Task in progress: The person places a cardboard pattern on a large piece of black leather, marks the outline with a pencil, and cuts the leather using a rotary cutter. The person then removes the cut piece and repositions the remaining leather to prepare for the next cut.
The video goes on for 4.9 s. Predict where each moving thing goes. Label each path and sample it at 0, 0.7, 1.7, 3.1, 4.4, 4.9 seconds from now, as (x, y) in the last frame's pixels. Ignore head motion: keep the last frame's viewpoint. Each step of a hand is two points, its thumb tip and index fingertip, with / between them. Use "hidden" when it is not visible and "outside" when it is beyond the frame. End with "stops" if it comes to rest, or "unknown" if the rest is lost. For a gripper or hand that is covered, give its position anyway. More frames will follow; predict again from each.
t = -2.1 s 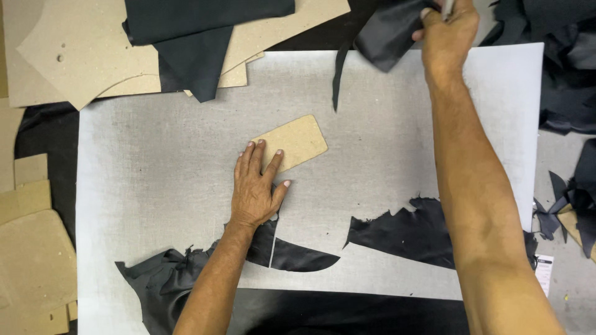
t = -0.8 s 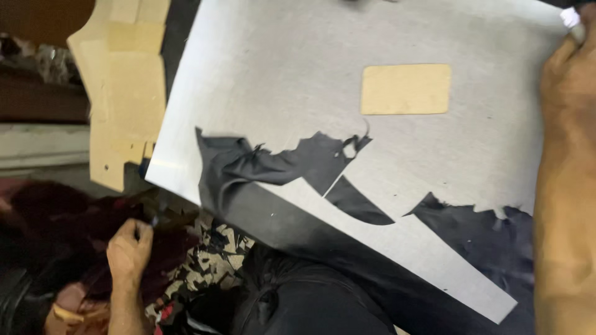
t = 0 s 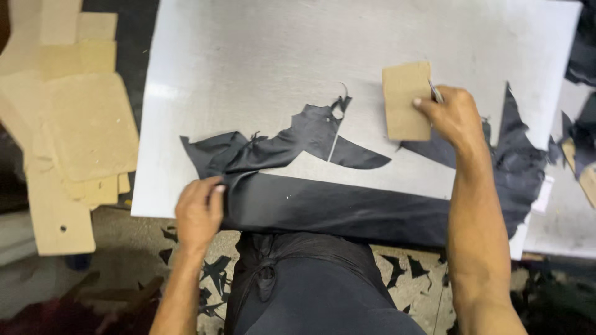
large black leather hide: (354, 209) (354, 209) (354, 209) (401, 218) (395, 216) (395, 216)
rounded rectangular cardboard pattern: (408, 100) outside hidden hidden hidden hidden
long narrow cardboard pattern with a hole: hidden hidden hidden hidden (593, 178) (567, 174)
slim metal cutting knife: (436, 93) hidden (425, 303) (470, 177) (477, 187) outside
left hand: (220, 187)/(217, 179) (359, 147)/(351, 137) (204, 118)/(196, 114) (329, 169)/(322, 159) (407, 210)/(408, 173) (349, 193)/(340, 158)
right hand: (413, 106)/(420, 107) outside (421, 287)/(423, 281) (462, 180)/(474, 173) (465, 182)/(464, 181) (582, 191)/outside

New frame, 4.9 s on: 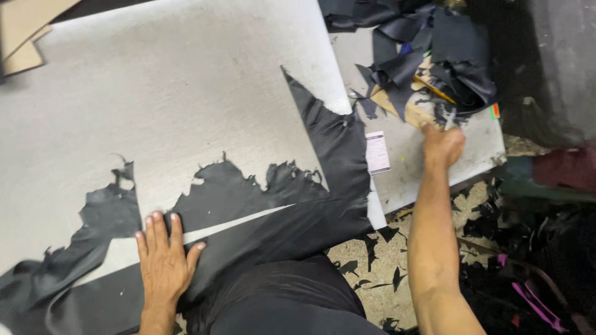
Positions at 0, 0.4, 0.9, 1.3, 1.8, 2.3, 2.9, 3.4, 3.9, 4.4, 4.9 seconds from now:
long narrow cardboard pattern with a hole: (402, 109) (325, 144) (218, 193) (219, 192) (218, 194) (218, 194) (218, 194) (218, 194) (218, 194) (316, 202) (428, 130)
slim metal cutting knife: (451, 120) (353, 147) (220, 184) (192, 191) (120, 231) (208, 181) (116, 253) (107, 250) (247, 165) (329, 161) (407, 157)
long narrow black leather piece: hidden hidden hidden hidden hidden hidden hidden hidden (244, 205) (309, 210) (421, 131)
left hand: (205, 241)/(175, 213) (171, 236)/(147, 222) (194, 230)/(181, 216) (232, 239)/(209, 217) (249, 239)/(216, 212) (244, 226)/(220, 199) (209, 196)/(231, 185) (209, 203)/(235, 184) (198, 207)/(220, 184) (291, 223)/(281, 220) (281, 200)/(277, 187)

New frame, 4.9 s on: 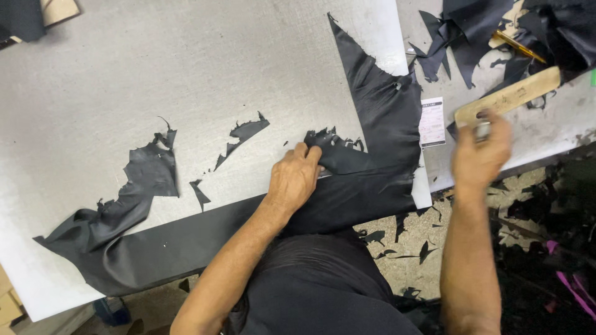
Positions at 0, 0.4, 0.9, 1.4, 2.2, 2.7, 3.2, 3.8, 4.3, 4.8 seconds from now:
large black leather hide: (289, 219) (289, 219) (289, 219) (272, 208) (236, 248) (275, 164) (231, 165) (223, 170) (238, 170) (238, 170)
long narrow cardboard pattern with a hole: (508, 97) (466, 114) stops
slim metal cutting knife: (482, 130) (350, 138) (361, 130) (375, 118) hidden hidden hidden (418, 40) stops
long narrow black leather piece: (498, 98) (461, 130) stops
jagged black leather scrap: (335, 154) (281, 148) (244, 187) hidden hidden hidden hidden hidden hidden hidden
left hand: (319, 168)/(315, 153) (254, 145)/(246, 139) (215, 204)/(215, 194) (132, 250)/(117, 242) outside unknown
right hand: (458, 123)/(474, 111) (356, 127)/(359, 124) (372, 127)/(369, 125) (381, 115)/(385, 110) (417, 132)/(428, 124) (414, 120)/(429, 108) (324, 83)/(336, 50) (251, 86)/(264, 34) (265, 88)/(277, 37) (268, 96)/(270, 59)

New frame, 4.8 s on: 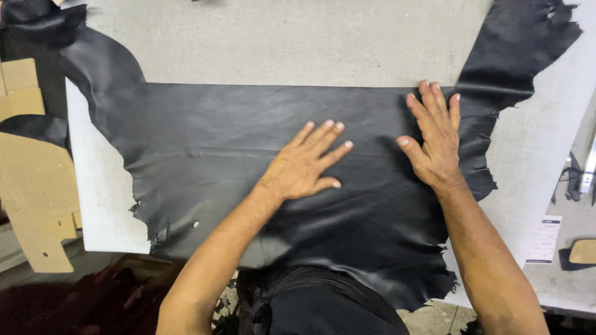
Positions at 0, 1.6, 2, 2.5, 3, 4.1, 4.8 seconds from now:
large black leather hide: (312, 177) (320, 171) (313, 177) (304, 177) (294, 178) stops
left hand: (344, 190)/(355, 147) (452, 220)/(481, 175) (329, 164)/(326, 125) (337, 129)/(324, 97) (341, 119)/(326, 83) (214, 148)/(213, 113) (210, 152)/(208, 115)
right hand: (396, 138)/(410, 97) (535, 50)/(541, 47) (535, 48)/(536, 43) unknown

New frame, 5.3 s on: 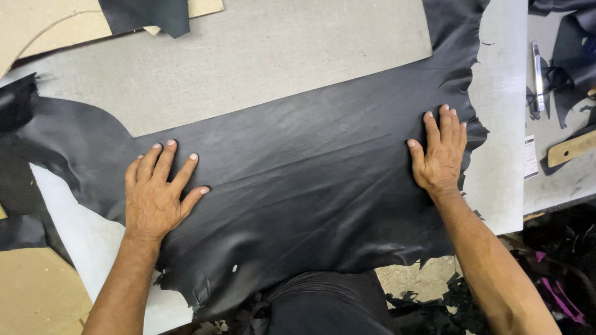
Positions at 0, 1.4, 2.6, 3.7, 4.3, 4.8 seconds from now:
large black leather hide: (312, 191) (312, 191) (322, 175) (336, 172) (333, 177) (346, 172)
left hand: (208, 188)/(193, 157) (240, 196)/(190, 158) (220, 218)/(181, 186) (216, 216)/(176, 186) (356, 147)/(324, 105) (428, 130)/(408, 80)
right hand: (410, 141)/(429, 114) (405, 123)/(443, 96) (410, 52)/(432, 6) (448, 28)/(463, 13) (441, 71)/(449, 75) (462, 72)/(466, 68)

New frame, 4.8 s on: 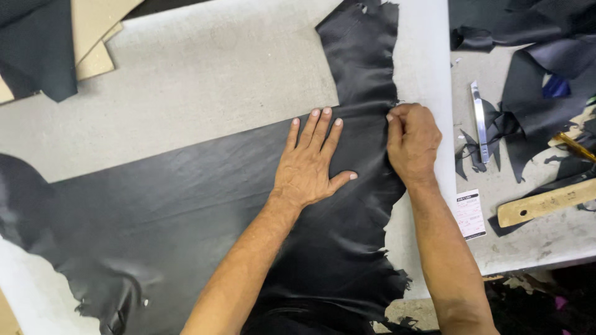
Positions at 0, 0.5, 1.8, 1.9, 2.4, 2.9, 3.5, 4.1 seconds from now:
large black leather hide: (237, 228) (241, 223) (254, 212) (255, 213) (263, 210) (257, 211) (248, 223) (244, 224)
left hand: (356, 176)/(336, 121) (400, 227)/(390, 163) (243, 194)/(206, 157) (233, 195)/(195, 160) (254, 160)/(195, 141) (244, 159)/(194, 134) (123, 256)/(75, 246) (123, 257)/(76, 248)
right hand: (395, 114)/(397, 111) (384, 116)/(390, 107) (394, 110)/(395, 107) (394, 110)/(395, 107) (396, 105)/(397, 100) (385, 100)/(384, 97) (384, 92)/(383, 94) (303, 214)/(309, 182)

